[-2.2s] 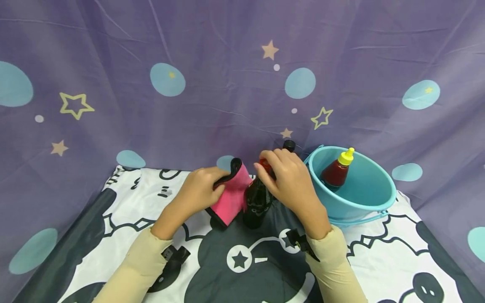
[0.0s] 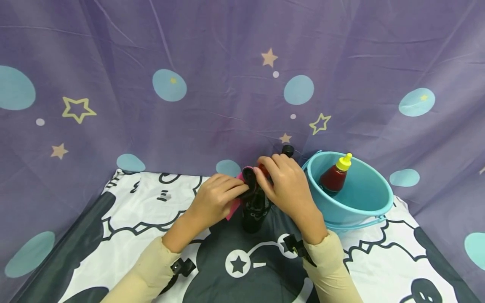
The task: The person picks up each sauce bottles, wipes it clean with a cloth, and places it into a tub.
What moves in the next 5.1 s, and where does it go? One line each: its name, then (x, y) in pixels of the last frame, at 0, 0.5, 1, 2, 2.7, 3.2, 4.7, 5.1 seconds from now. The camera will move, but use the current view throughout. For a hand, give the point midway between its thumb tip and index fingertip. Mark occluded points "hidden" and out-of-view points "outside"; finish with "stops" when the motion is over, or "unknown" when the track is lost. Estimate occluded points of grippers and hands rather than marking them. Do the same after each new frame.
pink and black cloth: (236, 198) (237, 201) (237, 202) (232, 204) (229, 208) (226, 212) (225, 201) (233, 187)
left hand: (237, 189) (238, 182) (236, 184) (229, 191) (228, 195) (227, 202) (218, 183) (220, 172)

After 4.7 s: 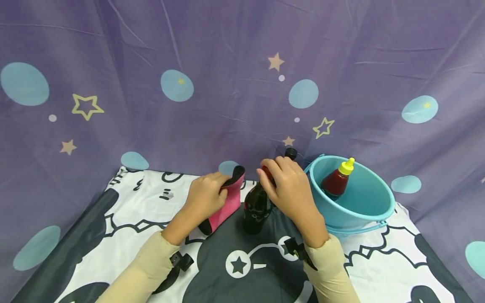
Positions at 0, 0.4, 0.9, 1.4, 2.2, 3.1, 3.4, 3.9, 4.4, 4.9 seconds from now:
pink and black cloth: (228, 201) (237, 188) (245, 191) (244, 193) (240, 199) (234, 203) (232, 205) (226, 213) stops
left hand: (222, 183) (224, 172) (241, 181) (243, 185) (240, 188) (236, 195) (232, 197) (226, 202) (227, 206) (227, 209)

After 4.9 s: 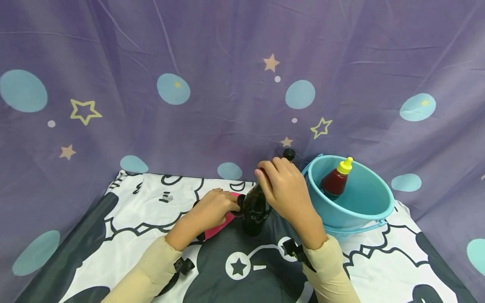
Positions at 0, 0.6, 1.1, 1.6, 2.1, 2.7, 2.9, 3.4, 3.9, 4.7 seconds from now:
pink and black cloth: (226, 218) (226, 218) (227, 204) (241, 192) (242, 197) (240, 201) (240, 201) (239, 203) (237, 203) (231, 205)
left hand: (226, 211) (226, 211) (221, 185) (232, 181) (239, 188) (241, 193) (241, 193) (240, 194) (238, 196) (232, 199)

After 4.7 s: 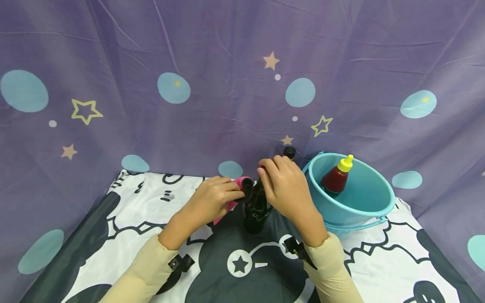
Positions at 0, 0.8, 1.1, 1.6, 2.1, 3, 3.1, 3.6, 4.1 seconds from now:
pink and black cloth: (232, 204) (226, 211) (225, 214) (226, 218) (225, 214) (228, 200) stops
left hand: (233, 197) (227, 201) (225, 204) (227, 214) (223, 202) (220, 181) stops
right hand: (254, 169) (254, 169) (254, 169) (254, 169) (253, 169) (253, 171) (249, 170) (246, 172) (245, 173)

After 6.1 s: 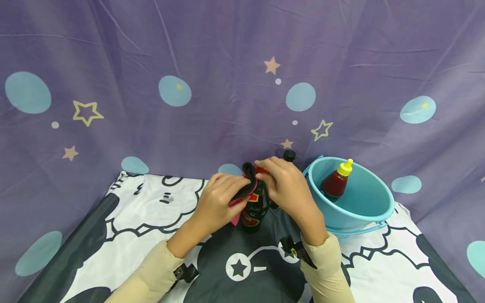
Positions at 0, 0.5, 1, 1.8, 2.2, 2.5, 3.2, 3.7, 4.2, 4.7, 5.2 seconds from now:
pink and black cloth: (239, 197) (241, 199) (238, 201) (235, 204) (235, 205) (235, 205) (234, 206) (234, 206) (234, 206) (232, 204) (228, 209)
left hand: (244, 189) (240, 186) (240, 187) (240, 190) (240, 191) (239, 191) (239, 191) (239, 191) (239, 191) (234, 195) (230, 200)

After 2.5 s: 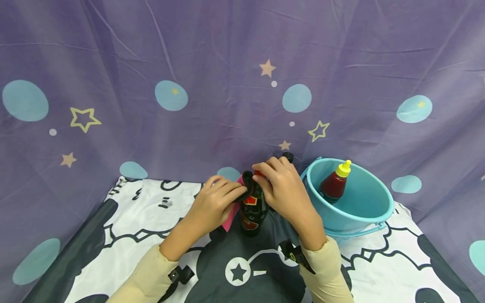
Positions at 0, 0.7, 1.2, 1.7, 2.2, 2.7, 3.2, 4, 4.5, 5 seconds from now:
pink and black cloth: (233, 208) (232, 209) (232, 209) (232, 209) (231, 207) (227, 212) (223, 217) stops
left hand: (237, 193) (237, 194) (237, 194) (237, 194) (232, 198) (228, 203) (226, 209) (224, 219) stops

